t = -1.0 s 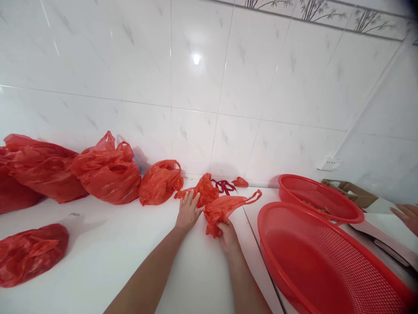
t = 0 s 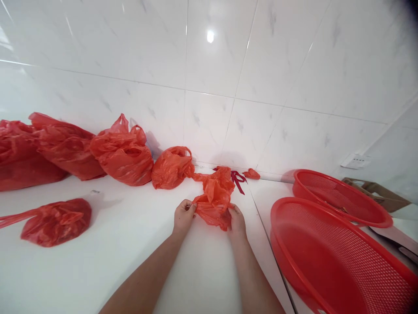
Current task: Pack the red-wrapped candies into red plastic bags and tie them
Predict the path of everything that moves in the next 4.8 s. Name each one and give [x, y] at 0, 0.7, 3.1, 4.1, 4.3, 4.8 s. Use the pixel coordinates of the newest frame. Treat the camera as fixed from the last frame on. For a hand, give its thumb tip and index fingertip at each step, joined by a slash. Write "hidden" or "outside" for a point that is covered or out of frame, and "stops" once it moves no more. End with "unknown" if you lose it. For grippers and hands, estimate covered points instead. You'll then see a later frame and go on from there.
red plastic bag: [213, 209] [202, 214] [202, 223] [208, 225] [210, 228] [203, 225]
right hand: [227, 206]/[227, 206] [216, 213]/[216, 212] [221, 213]/[217, 211] [220, 207]/[221, 213] [213, 209]/[216, 205] [207, 221]/[210, 207]

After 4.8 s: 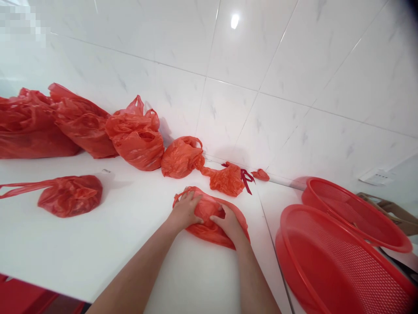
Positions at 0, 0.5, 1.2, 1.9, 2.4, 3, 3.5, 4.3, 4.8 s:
red plastic bag: [209, 219] [213, 218] [210, 217] [213, 215] [206, 216] [213, 218] [207, 215] [204, 209] [204, 209]
red plastic colander basket: [343, 263] [343, 263] [343, 263] [343, 263] [343, 263] [382, 308] [364, 280] [336, 234] [336, 234]
left hand: [202, 220]/[203, 196] [198, 198]/[200, 197] [204, 218]/[206, 206] [198, 203]/[204, 193] [189, 193]/[193, 187] [190, 191]/[193, 185] [220, 227]/[221, 219] [262, 307]/[272, 295] [258, 272]/[259, 273]
right hand: [214, 215]/[217, 202] [228, 204]/[226, 204] [219, 222]/[219, 205] [222, 217]/[215, 210] [215, 216]/[209, 208] outside/[321, 295] unknown

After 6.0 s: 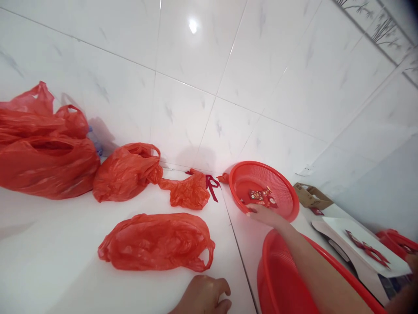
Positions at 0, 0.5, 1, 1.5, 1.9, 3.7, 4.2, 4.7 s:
red plastic colander basket: [300, 279] [300, 279] [300, 279] [300, 279] [300, 279] [291, 189] [297, 197] [298, 203]
red plastic colander basket: [263, 193] [257, 189] [252, 188] [247, 187] [247, 190] [247, 190] [247, 190] [249, 198]
handful of red-wrapped candies: [263, 197] [252, 202] [249, 202] [246, 202] [247, 205] [247, 205] [247, 205] [249, 214]
right hand: [249, 214]/[243, 208] [260, 230]/[248, 219] unknown

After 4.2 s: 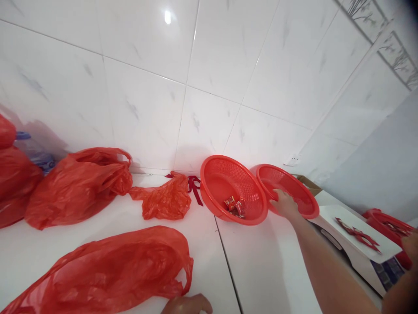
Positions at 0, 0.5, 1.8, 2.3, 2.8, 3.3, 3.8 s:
red plastic bag: [114, 273] [114, 273] [114, 273] [114, 273] [114, 273] [126, 281] [114, 292]
red plastic colander basket: [286, 191] [289, 203] stops
red plastic colander basket: [233, 190] [235, 199] hidden hidden hidden hidden hidden
handful of red-wrapped candies: [235, 206] [236, 216] hidden hidden [275, 262] [233, 285] [133, 290]
right hand: [272, 198]/[274, 191] [248, 241]/[242, 232] unknown

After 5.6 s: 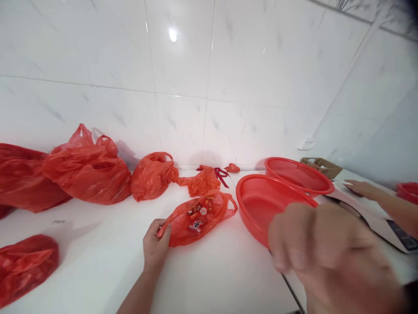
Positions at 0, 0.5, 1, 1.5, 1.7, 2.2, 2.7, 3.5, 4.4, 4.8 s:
red plastic bag: [198, 219] [200, 216] [198, 220] [201, 220] [200, 210] [203, 221] [197, 212] [188, 209] [201, 221] [202, 225]
handful of red-wrapped candies: [199, 215] [199, 215] [199, 215] [199, 215] [196, 211] [194, 222] [195, 215] [190, 221] [200, 233] [200, 237]
left hand: [170, 223]/[170, 225] [174, 224]/[173, 229] [169, 221]/[170, 225] [181, 225]/[170, 208] [175, 213]/[168, 201] [170, 232]/[156, 215] [189, 218]/[189, 215] [168, 213]/[164, 203] [185, 208]/[188, 206] [186, 208]/[193, 206]
right hand: [297, 243]/[288, 252] [226, 248]/[216, 229] [217, 236]/[211, 231] [227, 236]/[226, 220] [227, 218]/[232, 197] [241, 247]/[242, 236] [214, 203]/[212, 200] [211, 201]/[216, 189] [218, 199]/[216, 208] [214, 200]/[215, 209]

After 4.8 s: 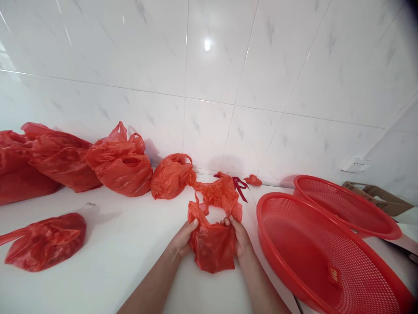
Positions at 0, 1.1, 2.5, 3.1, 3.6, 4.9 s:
red plastic bag: [214, 240] [212, 256] [212, 253] [215, 256] [217, 258] [208, 228]
handful of red-wrapped candies: [211, 255] [211, 267] [210, 264] hidden hidden hidden
left hand: [199, 218]/[207, 217] [215, 230]/[212, 229] [203, 222]/[201, 229] [214, 234]/[212, 239] [210, 238]/[215, 238] [176, 216]/[181, 210]
right hand: [231, 215]/[230, 225] [209, 238]/[205, 219] [220, 221]/[211, 224] [219, 232]/[215, 226] [218, 231]/[215, 223] [245, 215]/[245, 216]

